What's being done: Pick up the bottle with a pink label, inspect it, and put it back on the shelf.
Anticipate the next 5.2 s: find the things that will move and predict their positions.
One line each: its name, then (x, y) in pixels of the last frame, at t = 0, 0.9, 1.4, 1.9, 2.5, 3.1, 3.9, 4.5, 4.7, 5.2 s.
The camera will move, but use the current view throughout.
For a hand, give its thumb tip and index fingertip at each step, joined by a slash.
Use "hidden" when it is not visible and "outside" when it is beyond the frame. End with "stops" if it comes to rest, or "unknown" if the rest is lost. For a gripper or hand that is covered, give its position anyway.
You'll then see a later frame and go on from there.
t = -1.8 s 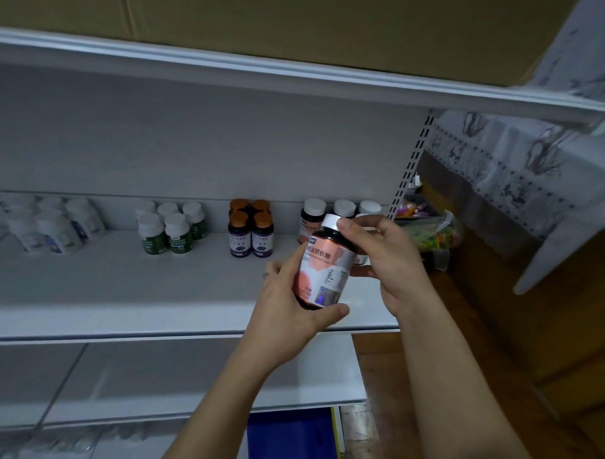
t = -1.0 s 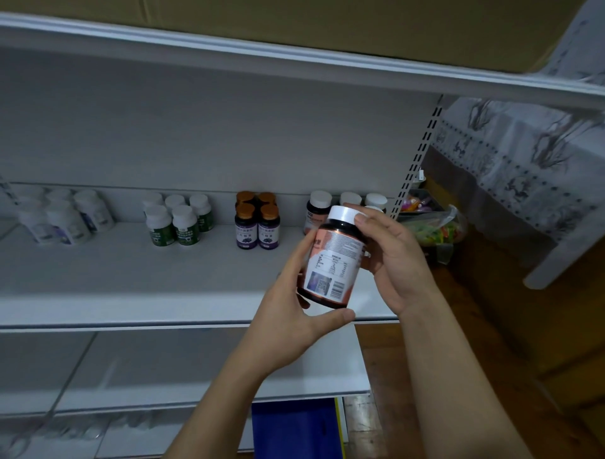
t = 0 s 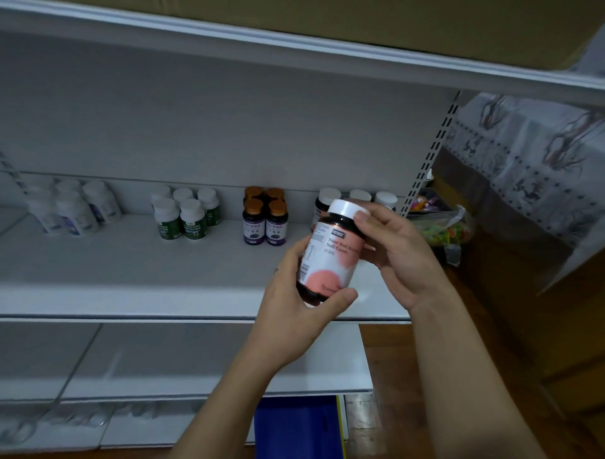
pink-label bottle with white cap: (332, 253) (331, 256) (339, 249) (334, 250) (342, 246) (342, 247) (358, 253) (357, 257) (348, 261) (341, 279)
left hand: (354, 294)/(322, 238) (355, 300)/(328, 245) (332, 266)/(329, 245) (357, 282)/(333, 239) (367, 289)/(333, 234) (346, 274)/(334, 240) (379, 296)/(338, 242) (380, 299)/(353, 262) (376, 304)/(339, 266) (357, 319)/(327, 270)
right hand: (356, 217)/(342, 204) (352, 208)/(339, 214) (364, 218)/(351, 200) (366, 213)/(351, 206) (359, 207)/(360, 203) (356, 203)/(361, 198) (387, 220)/(372, 210) (366, 201)/(365, 225) (370, 206)/(361, 225) (336, 257)/(353, 256)

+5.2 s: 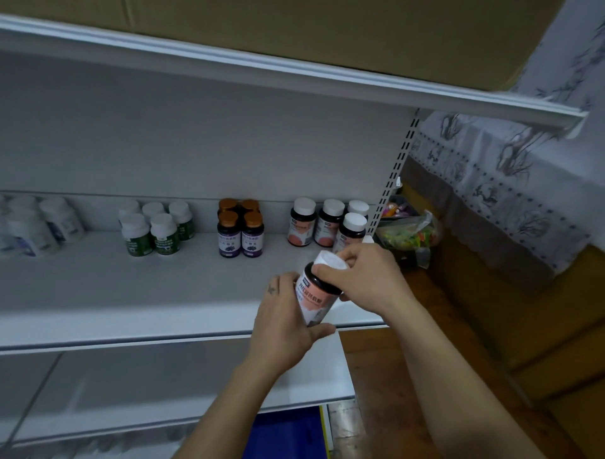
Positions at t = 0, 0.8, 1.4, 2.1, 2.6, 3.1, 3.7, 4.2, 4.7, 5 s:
pink-label bottle with white cap: (319, 288) (316, 240) (321, 236) stops
pink-label bottle with white cap: (357, 208) (357, 208) (365, 213) (373, 218) (419, 242) (472, 264) (446, 253) (453, 253) (469, 247) (463, 238)
left hand: (336, 326)/(304, 280) (290, 261)/(274, 248) (310, 244)/(300, 236) (349, 247)/(334, 240) (398, 274)/(375, 252) (453, 290)/(428, 261) (446, 288)/(408, 249) (454, 295)/(422, 246) (467, 287)/(431, 241) (453, 276)/(427, 237)
right hand: (313, 266)/(329, 265) (313, 227)/(320, 213) (339, 210)/(337, 200) (374, 218)/(363, 200) (415, 235)/(410, 213) (472, 253)/(439, 233) (424, 234)/(419, 226) (438, 232)/(424, 226) (447, 222)/(435, 219) (446, 215)/(428, 210)

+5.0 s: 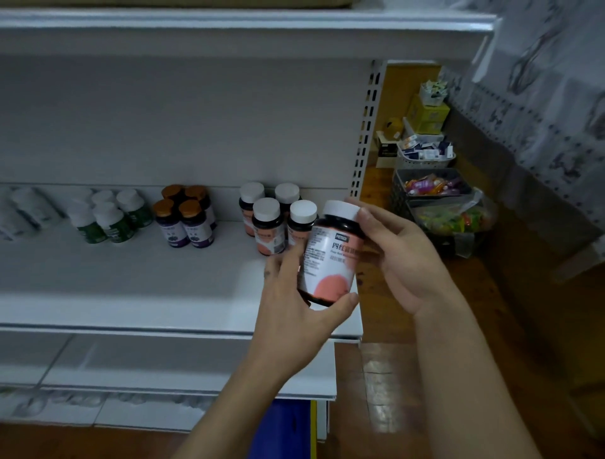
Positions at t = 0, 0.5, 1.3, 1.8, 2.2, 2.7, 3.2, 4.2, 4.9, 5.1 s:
pink-label bottle with white cap: (332, 254) (341, 252) (355, 231) (368, 235) (364, 232) (360, 252) (362, 265) (356, 270) (360, 258) (348, 268)
left hand: (359, 298)/(322, 243) (366, 293)/(331, 224) (382, 276)/(335, 212) (394, 281)/(347, 213) (375, 260)/(339, 214) (381, 286)/(354, 241) (388, 310)/(355, 258) (375, 311)/(352, 264) (368, 315)/(346, 247) (360, 311)/(340, 246)
right hand: (358, 211)/(343, 203) (356, 220)/(349, 194) (378, 203)/(364, 182) (382, 205)/(377, 183) (396, 188)/(372, 179) (379, 218)/(370, 196) (371, 227)/(366, 213) (364, 223)/(368, 221) (373, 215)/(368, 214) (360, 260)/(355, 216)

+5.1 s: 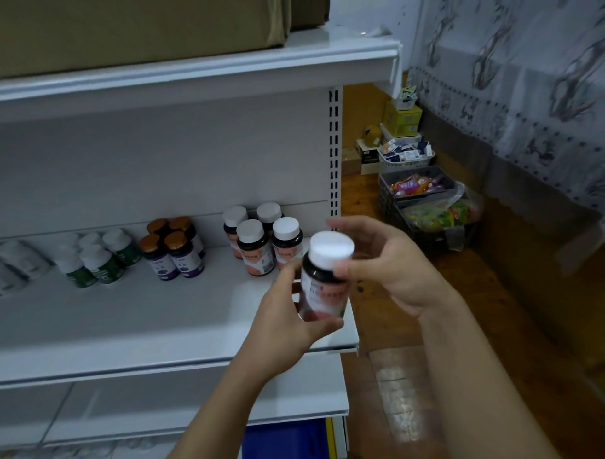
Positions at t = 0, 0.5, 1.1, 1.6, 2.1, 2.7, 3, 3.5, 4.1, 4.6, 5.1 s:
pink-label bottle with white cap: (325, 278) (330, 272) (317, 248) (306, 222) (297, 213) stops
pink-label bottle with white cap: (269, 215) (269, 215) (269, 215) (269, 215) (269, 215) (264, 210) (241, 187) (190, 288) (140, 304) (128, 307) (129, 305)
left hand: (346, 318)/(319, 257) (349, 309)/(319, 259) (290, 291)/(269, 265) (254, 278)/(238, 254) (229, 273)/(222, 251) (214, 264)/(209, 242) (212, 258)/(209, 234) (181, 337)/(182, 275) (136, 371)/(137, 284) (130, 348)/(126, 291) (139, 354)/(131, 282)
right hand: (335, 269)/(328, 227) (339, 238)/(338, 226) (309, 228)/(319, 210) (294, 211)/(307, 206) (276, 199)/(288, 190) (261, 213)/(268, 194) (238, 176)/(252, 147) (204, 259)/(212, 233) (147, 271)/(157, 251) (127, 273)/(137, 249) (126, 271)/(138, 259)

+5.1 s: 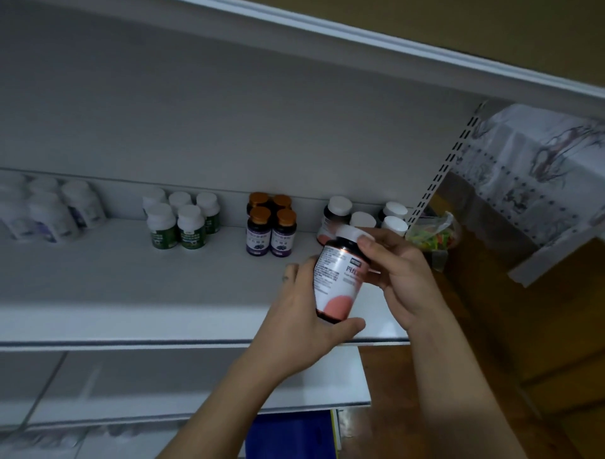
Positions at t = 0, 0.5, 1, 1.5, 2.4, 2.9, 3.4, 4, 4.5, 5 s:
pink-label bottle with white cap: (341, 274) (340, 277) (326, 276) (303, 271) (309, 254) (305, 245) (328, 241) (390, 247) (406, 252) (395, 182)
left hand: (367, 322)/(335, 253) (352, 318)/(338, 262) (331, 310)/(321, 251) (325, 315)/(293, 250) (327, 296)/(292, 248) (289, 253)/(292, 255) (341, 270)/(305, 239) (397, 281)/(373, 242) (410, 283)/(384, 241) (362, 245)/(335, 226)
right hand: (360, 242)/(354, 232) (366, 245)/(354, 233) (351, 247)/(341, 227) (323, 247)/(314, 228) (321, 222)/(321, 213) (335, 224)/(318, 195) (345, 199)/(342, 204) (408, 203)/(401, 205) (420, 231)/(429, 217) (395, 163)/(409, 153)

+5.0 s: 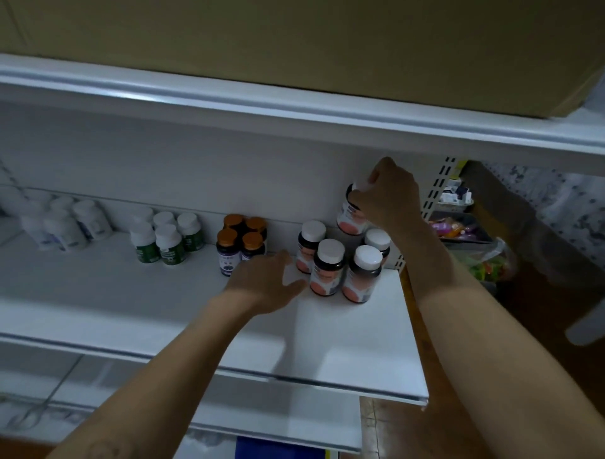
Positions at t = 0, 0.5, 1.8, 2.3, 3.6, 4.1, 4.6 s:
pink-label bottle with white cap: (355, 210) (344, 236) stops
pink-label bottle with white cap: (310, 246) (310, 246) (296, 248) (285, 270) (335, 410) (317, 371) (341, 360)
left hand: (308, 277)/(291, 254) (299, 280)/(290, 256) (252, 282)/(252, 259) (260, 291)/(255, 250) outside/(322, 363) (335, 430)/(305, 331) (361, 433)/(323, 336)
right hand: (352, 191)/(373, 179) (337, 233)/(352, 225) (292, 235)/(309, 225) (292, 248)/(309, 241) (379, 358)/(382, 338) (342, 326)/(346, 304) (372, 311)/(377, 291)

